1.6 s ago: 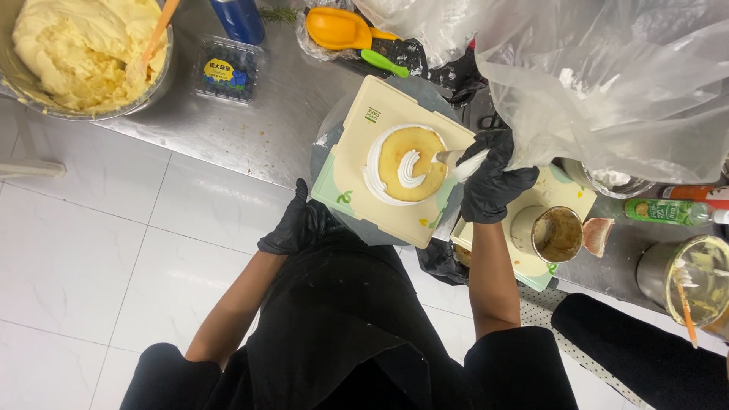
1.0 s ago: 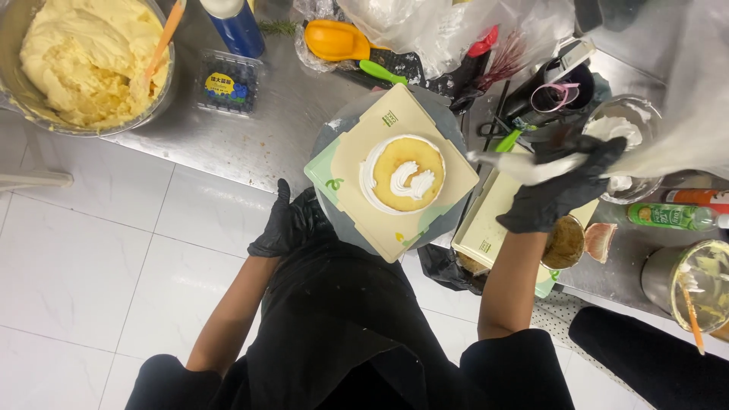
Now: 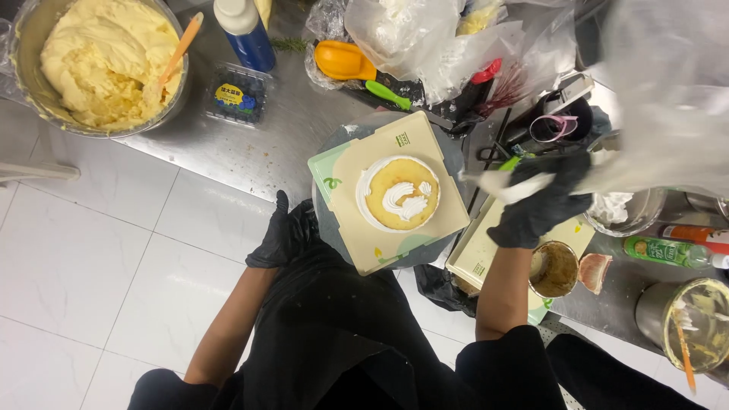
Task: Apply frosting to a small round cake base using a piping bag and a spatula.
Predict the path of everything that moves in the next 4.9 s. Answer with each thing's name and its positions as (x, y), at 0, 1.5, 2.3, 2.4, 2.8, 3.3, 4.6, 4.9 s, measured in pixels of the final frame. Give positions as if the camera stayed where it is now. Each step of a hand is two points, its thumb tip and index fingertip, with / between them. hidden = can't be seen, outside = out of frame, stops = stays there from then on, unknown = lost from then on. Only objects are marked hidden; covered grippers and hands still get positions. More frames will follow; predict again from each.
clear plastic piping bag: (598, 171) (488, 141) stops
green-handled metal spatula: (408, 105) (431, 86) (545, 243) (561, 263) (440, 242) (461, 243) (398, 305) (411, 315)
small round cake: (400, 192) (407, 176) (401, 184) (401, 183) (406, 182) (407, 188) (391, 179) (391, 179)
square cream and green cake board: (390, 192) (395, 178) (389, 185) (388, 187) (393, 187) (394, 189) (385, 181) (385, 181)
left hand: (280, 191)/(322, 205) (295, 195)/(326, 204) (276, 167)/(321, 181) (273, 166)/(319, 176) (289, 176)/(330, 192) (273, 170)/(317, 183) (288, 162)/(321, 180) (287, 162)/(318, 178)
right hand: (579, 157)/(568, 156) (444, 100)/(446, 84) (559, 261)/(540, 242) (538, 278)/(534, 260) (447, 278)/(449, 251) (465, 274)/(459, 253) (395, 327)/(404, 304) (418, 328)/(402, 312)

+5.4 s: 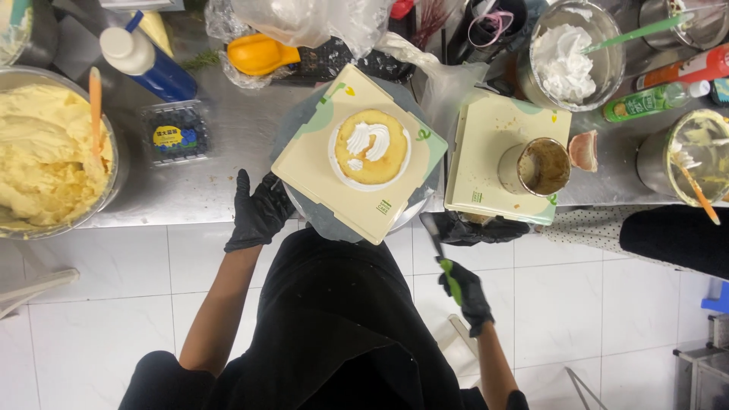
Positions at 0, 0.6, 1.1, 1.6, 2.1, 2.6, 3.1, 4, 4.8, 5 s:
green-handled metal spatula: (442, 260) (412, 171) (409, 176) (414, 150) (427, 145) (432, 154) (416, 176) (406, 161) (425, 194) (432, 160)
small round cake: (370, 148) (376, 152) (379, 153) (377, 153) (370, 148) (371, 147) (372, 142) (381, 149) (380, 161) (379, 159)
left hand: (241, 172)/(285, 168) (244, 177)/(292, 171) (262, 184)/(309, 180) (270, 189)/(313, 186) (256, 190)/(301, 182) (239, 188)/(286, 175) (229, 182)/(279, 167) (264, 187)/(310, 183) (236, 184)/(286, 172) (260, 190)/(304, 185)
right hand: (452, 266)/(440, 259) (435, 202)/(428, 185) (438, 201)/(423, 179) (436, 172)/(429, 156) (455, 172)/(444, 158) (454, 179)/(443, 160) (446, 194)/(433, 179) (435, 188)/(426, 175) (457, 208)/(442, 194) (455, 186)/(448, 173)

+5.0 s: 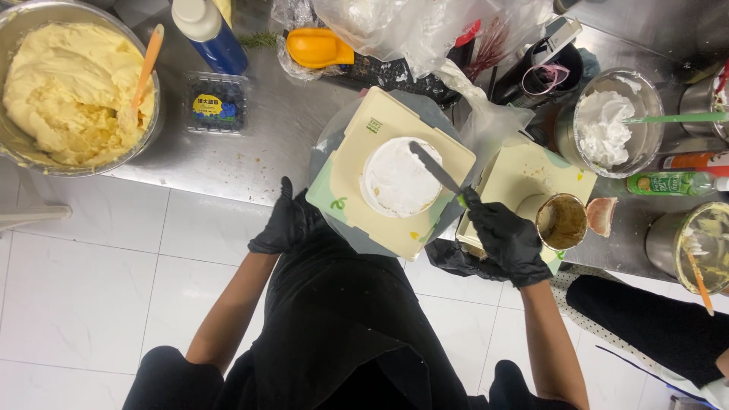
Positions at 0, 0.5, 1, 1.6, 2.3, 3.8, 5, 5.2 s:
green-handled metal spatula: (457, 191) (464, 190) (457, 193) (463, 186) (445, 202) hidden (418, 162) (421, 132)
small round cake: (403, 177) (398, 176) (399, 169) (400, 167) (404, 165) (412, 180) (407, 178) (415, 167)
square cream and green cake board: (392, 174) (387, 178) (388, 170) (389, 171) (393, 167) (416, 172) (406, 169) (407, 161)
round gray cake turntable: (390, 173) (386, 176) (388, 171) (387, 171) (391, 169) (415, 169) (408, 165) (407, 159)
left hand: (284, 177)/(325, 183) (268, 172)/(315, 175) (266, 166)/(312, 167) (266, 170)/(316, 171) (295, 180)/(336, 187) (318, 175)/(363, 171) (396, 198)/(400, 203) (402, 204)/(410, 207)
right hand: (473, 222)/(469, 208) (483, 217)/(472, 195) (479, 223)/(474, 211) (481, 219)/(467, 190) (459, 232)/(459, 223) (434, 175)/(442, 167) (436, 161)/(440, 155) (437, 136)/(444, 131)

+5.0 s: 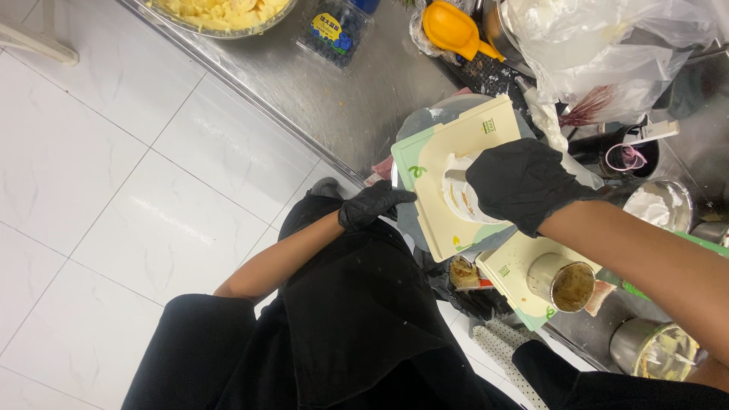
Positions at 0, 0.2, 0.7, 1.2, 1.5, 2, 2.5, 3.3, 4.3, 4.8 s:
green-handled metal spatula: (469, 177) (487, 151) (497, 151) (483, 167) (485, 172) (491, 168) (522, 145) (498, 161) (486, 168) (494, 158)
small round cake: (470, 189) (485, 183) (485, 183) (485, 183) (485, 183) (485, 183) (485, 183) (484, 181) (476, 183) (476, 184)
left hand: (412, 196)/(410, 202) (414, 204)/(417, 210) (427, 219)/(431, 220) (426, 222)/(433, 220) (427, 223)/(433, 223) (427, 223)/(433, 224) (427, 225)/(433, 224) (422, 185)/(419, 175) (417, 190)/(418, 176) (419, 200)/(419, 184)
right hand: (487, 185)/(493, 181) (500, 163)/(507, 162) (517, 160)/(522, 158) (499, 174)/(506, 172) (505, 181)/(510, 179) (514, 170)/(514, 171) (540, 156)/(539, 157) (515, 167)/(517, 164) (506, 180)/(511, 179) (513, 172)/(518, 173)

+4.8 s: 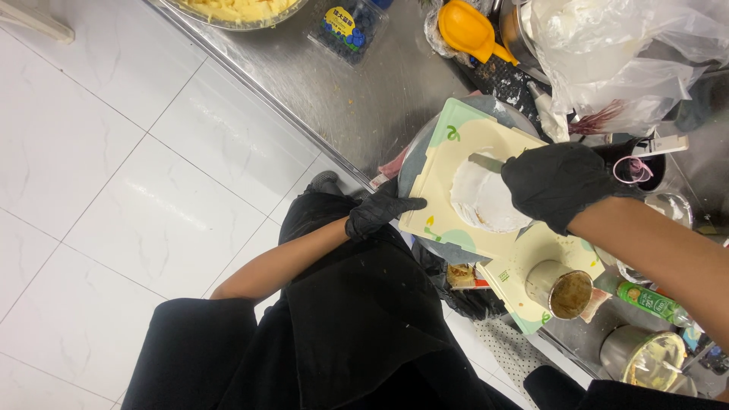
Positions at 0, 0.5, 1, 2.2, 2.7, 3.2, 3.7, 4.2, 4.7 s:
green-handled metal spatula: (503, 169) (518, 163) (499, 180) (492, 183) (505, 160) (494, 189) (499, 182) (501, 179) (517, 157)
left hand: (423, 204)/(422, 188) (429, 213)/(424, 188) (430, 169)/(414, 144) (429, 184)/(422, 177) (430, 197)/(430, 195) (436, 177)/(430, 165) (440, 206)/(415, 164) (439, 207)/(419, 178) (438, 214)/(437, 205)
right hand: (522, 183)/(525, 184) (539, 174)/(537, 167) (504, 201)/(516, 205) (508, 196)/(512, 194) (525, 186)/(526, 179) (510, 202)/(517, 202) (521, 200)/(520, 193) (523, 187)/(529, 186) (530, 182)/(530, 175)

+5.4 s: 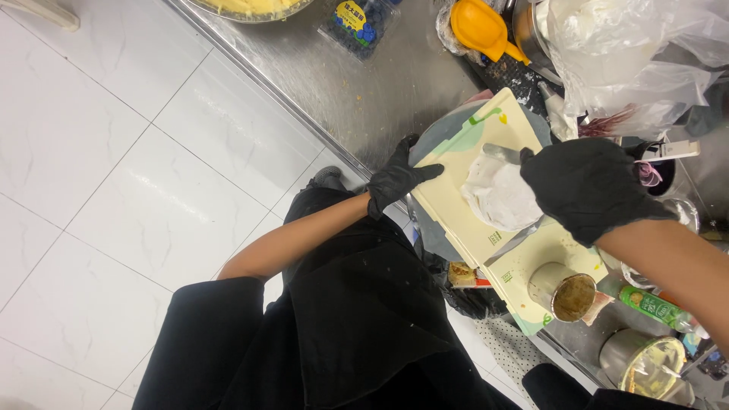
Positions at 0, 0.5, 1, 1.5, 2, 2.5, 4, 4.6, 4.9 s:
green-handled metal spatula: (522, 158) (506, 172) (513, 176) (512, 180) (519, 160) (499, 202) (509, 172) (503, 191) (504, 198)
left hand: (442, 171)/(416, 138) (438, 168)/(422, 147) (435, 182)/(430, 166) (436, 204)/(433, 201) (437, 215)/(436, 213) (436, 169)/(415, 149) (444, 215)/(400, 162) (444, 206)/(402, 148) (446, 204)/(406, 148)
right hand: (526, 180)/(535, 182) (508, 192)/(515, 193) (531, 195)/(535, 192) (530, 197)/(536, 193) (536, 183)/(531, 180) (517, 213)/(519, 211) (527, 188)/(531, 184) (512, 203)/(526, 198) (529, 210)/(526, 206)

